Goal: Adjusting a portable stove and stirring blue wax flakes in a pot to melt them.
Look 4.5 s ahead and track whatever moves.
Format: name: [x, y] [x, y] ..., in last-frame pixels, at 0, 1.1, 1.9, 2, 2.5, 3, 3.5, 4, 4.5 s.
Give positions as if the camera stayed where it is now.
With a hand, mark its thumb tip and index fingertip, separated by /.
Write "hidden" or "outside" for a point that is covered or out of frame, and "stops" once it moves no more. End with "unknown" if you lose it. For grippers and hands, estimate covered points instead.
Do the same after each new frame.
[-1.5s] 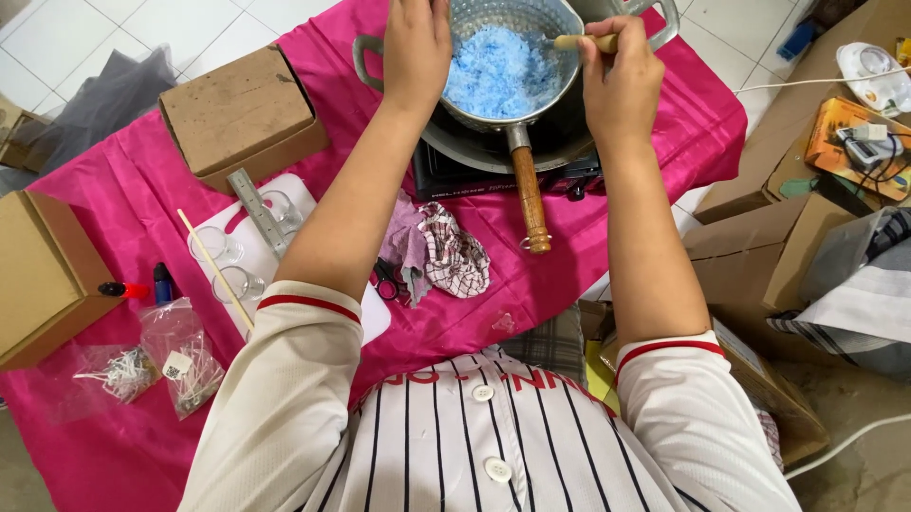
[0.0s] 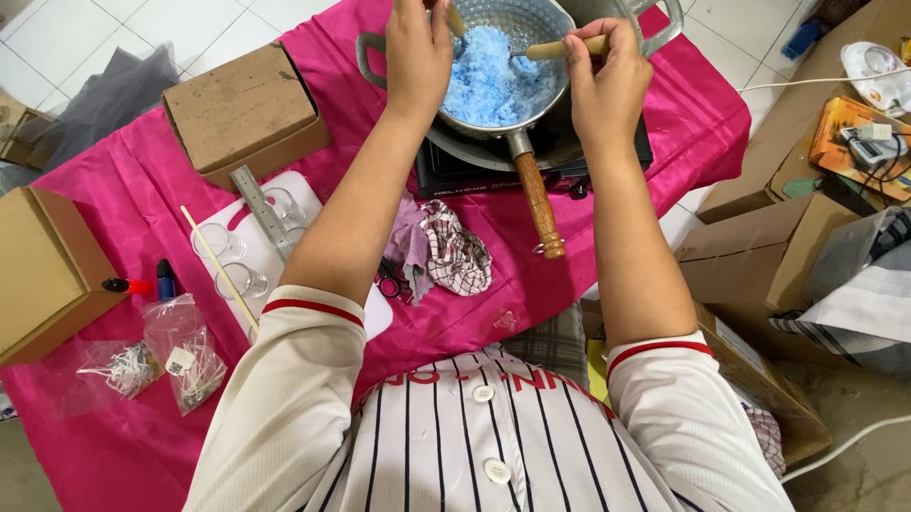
wooden-handled metal spoon: [555, 50] [551, 96] [572, 93] [569, 92] [553, 83] [554, 62] [543, 95] [520, 96] [533, 68]
wooden-handled metal fork: [455, 23] [471, 56] [460, 33] [460, 33] [465, 33] [460, 34] [449, 32] [439, 30] [441, 39]
left hand: outside [465, 64]/[472, 24] [452, 20]/[454, 3] [453, 21]/[453, 5] [458, 20]/[455, 5] [451, 18]/[451, 7] [427, 9]/outside [424, 8]/outside [429, 11]/outside
right hand: [573, 36]/[581, 38] [569, 105]/[571, 91] [597, 82]/[604, 67] [593, 81]/[602, 68] [577, 77]/[585, 67] [584, 65]/[593, 57] [565, 82]/[574, 70] [538, 90]/[547, 79] [553, 68]/[565, 57]

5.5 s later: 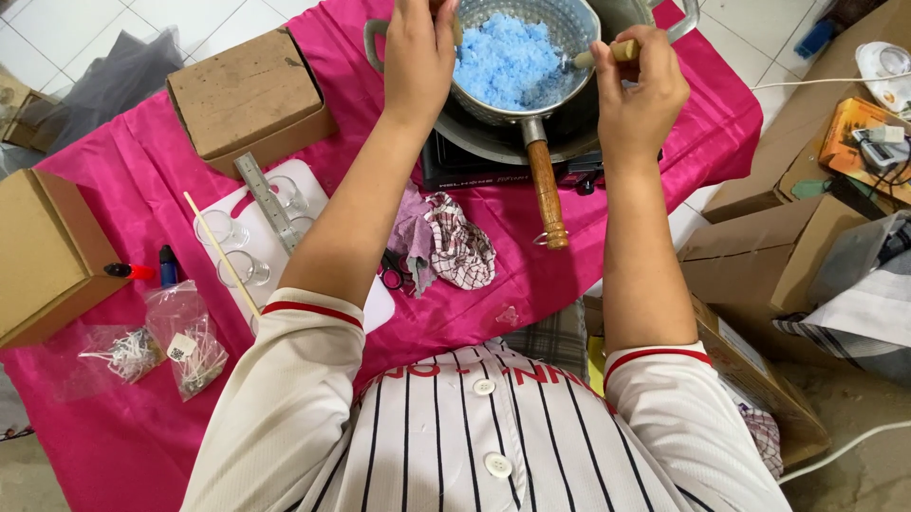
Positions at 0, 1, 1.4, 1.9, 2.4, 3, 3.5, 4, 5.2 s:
wooden-handled metal spoon: [588, 58] [558, 61] [578, 41] [570, 48] [564, 49] [568, 79] [565, 82] [573, 103] [569, 51]
wooden-handled metal fork: [455, 30] [463, 22] [460, 21] [456, 20] [458, 20] [453, 28] [456, 31] [455, 28] [471, 19]
left hand: outside [449, 0]/outside outside outside outside [438, 26]/outside [447, 37]/[451, 4] [445, 13]/outside [460, 6]/outside
right hand: [596, 37]/[617, 48] [568, 67]/[588, 60] [575, 44]/[599, 41] [580, 34]/[600, 36] [576, 39]/[591, 37] [588, 88]/[598, 76] [583, 103]/[587, 90] [594, 104]/[600, 89] [592, 55]/[601, 44]

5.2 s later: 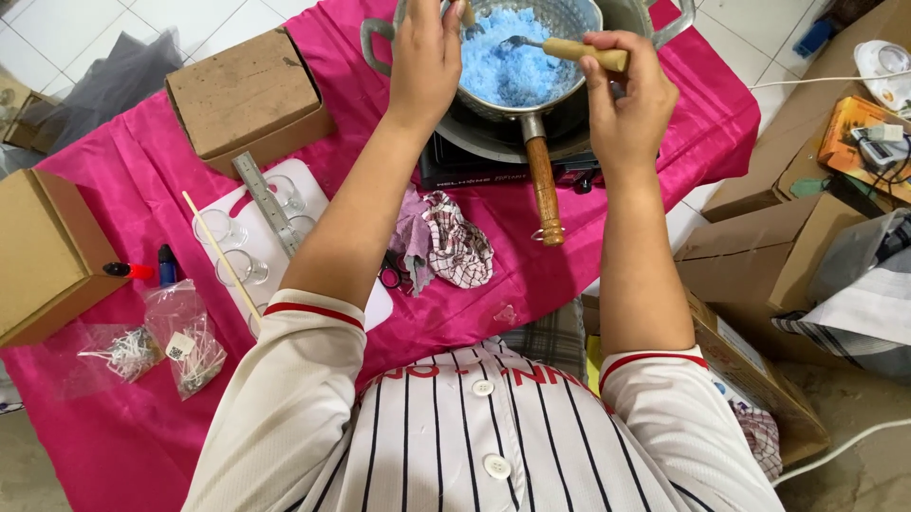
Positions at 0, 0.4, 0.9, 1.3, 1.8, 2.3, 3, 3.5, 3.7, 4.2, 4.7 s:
wooden-handled metal spoon: [564, 48] [549, 86] [526, 83] [531, 65] [597, 36] [591, 58] [571, 69] [566, 54] [585, 36] [579, 45] [577, 47]
wooden-handled metal fork: [467, 17] [463, 20] [458, 22] [459, 22] [457, 20] [460, 23] [465, 27] [464, 17] [461, 18] [452, 18] [445, 19]
left hand: [456, 4]/outside [448, 0]/outside [448, 1]/outside [452, 4]/outside [453, 5]/outside [454, 0]/outside [460, 6]/outside outside outside stops
right hand: [587, 53]/[596, 42] [569, 72]/[575, 64] [540, 78]/[545, 66] [550, 64]/[557, 55] [610, 40]/[625, 35] [589, 50]/[612, 58] [584, 52]/[598, 62] [579, 53]/[598, 50] [591, 42]/[611, 36] [583, 38]/[604, 38] [587, 34]/[604, 37]

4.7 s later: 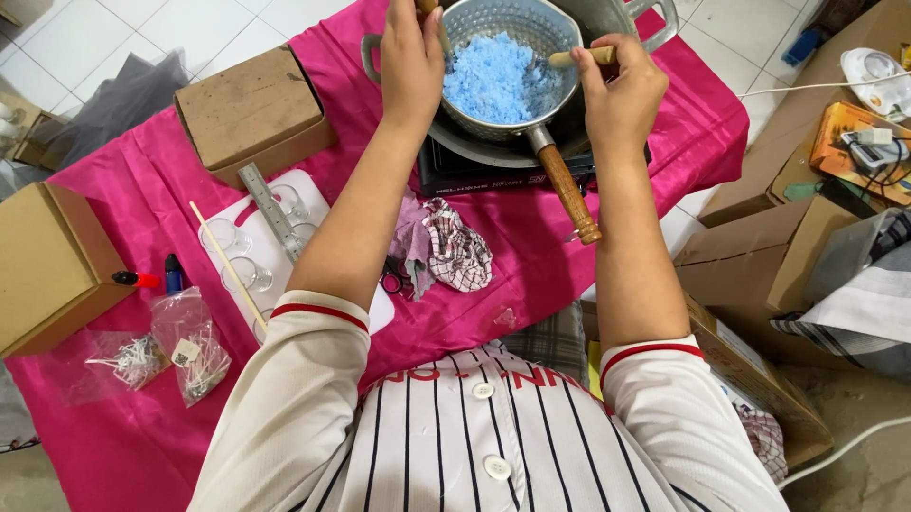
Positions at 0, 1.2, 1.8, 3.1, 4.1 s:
wooden-handled metal spoon: [567, 58] [555, 63] [561, 63] [535, 81] [570, 52]
wooden-handled metal fork: [441, 34] [452, 34] [453, 29] [463, 32] [434, 24]
left hand: [435, 11]/outside [442, 12]/outside [437, 22]/outside [453, 17]/outside [444, 33]/[426, 0]
right hand: [576, 46]/[592, 48] [568, 50]/[580, 51] [589, 74]/[598, 62] [558, 82]/[563, 75] [573, 60]/[592, 53]

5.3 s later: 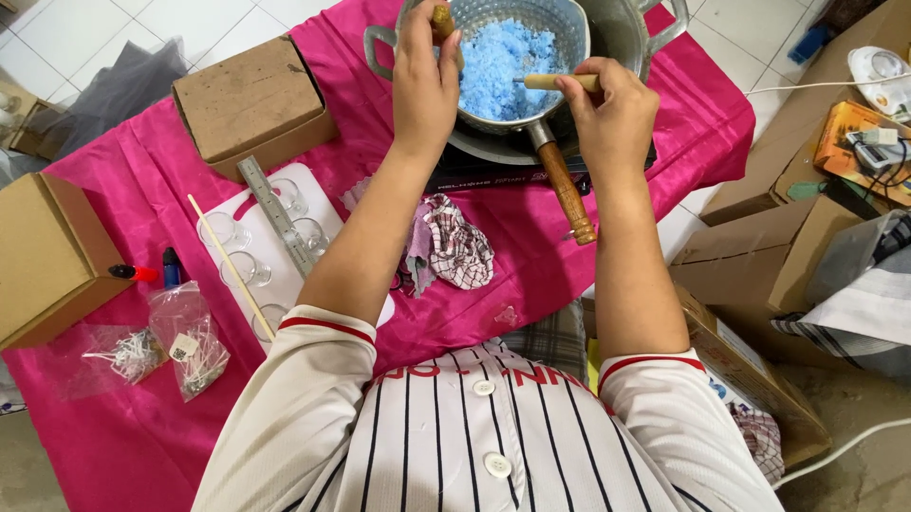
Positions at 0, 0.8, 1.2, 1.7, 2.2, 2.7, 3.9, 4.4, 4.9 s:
wooden-handled metal spoon: [548, 82] [572, 97] [545, 101] [533, 80] [577, 31] [576, 23] [567, 45] [603, 75] [581, 86]
wooden-handled metal fork: [448, 36] [439, 9] [442, 11] [447, 28] [437, 10] hidden [455, 29] [453, 26] [469, 24]
left hand: [452, 35]/[438, 3] [442, 12]/outside [446, 10]/outside [441, 11]/outside [442, 11]/outside [445, 3]/outside [440, 4]/outside [444, 12]/outside [457, 9]/outside
right hand: [560, 76]/[576, 75] [600, 97]/[610, 85] [559, 99]/[565, 86] [547, 77]/[552, 65] [602, 32]/[609, 25] [585, 18]/[604, 11] [592, 32]/[606, 22] [638, 65]/[647, 37] [603, 76]/[611, 60]

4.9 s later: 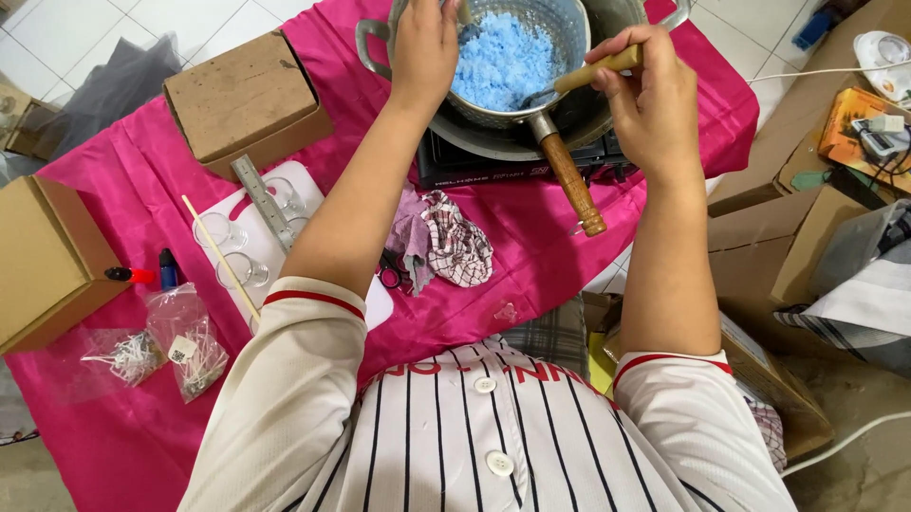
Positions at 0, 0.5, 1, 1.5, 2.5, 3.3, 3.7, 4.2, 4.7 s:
wooden-handled metal spoon: [578, 78] [551, 67] [540, 54] [583, 29] [574, 60] [554, 79] [548, 82] [553, 84] [576, 93]
wooden-handled metal fork: [463, 14] [473, 21] [471, 22] [427, 15] [440, 21] [441, 38] [447, 37] [437, 52] [430, 20]
metal saucepan with wooden handle, holding blue wax flakes: [514, 47] [503, 45] [495, 42] [499, 40] [510, 45] [502, 43] [503, 44] [505, 41] [510, 44]
left hand: outside outside [462, 10]/outside [433, 26]/outside [446, 33]/outside [448, 47]/[443, 21] [455, 45]/[451, 19] [433, 55]/[427, 27] [427, 29]/outside
right hand: [601, 67]/[609, 50] [572, 59]/[581, 47] [561, 49]/[575, 39] [579, 36]/[603, 28] [564, 56]/[581, 54] [564, 71]/[574, 78] [561, 74]/[569, 75] [575, 88]/[583, 80] [609, 98]/[615, 82]

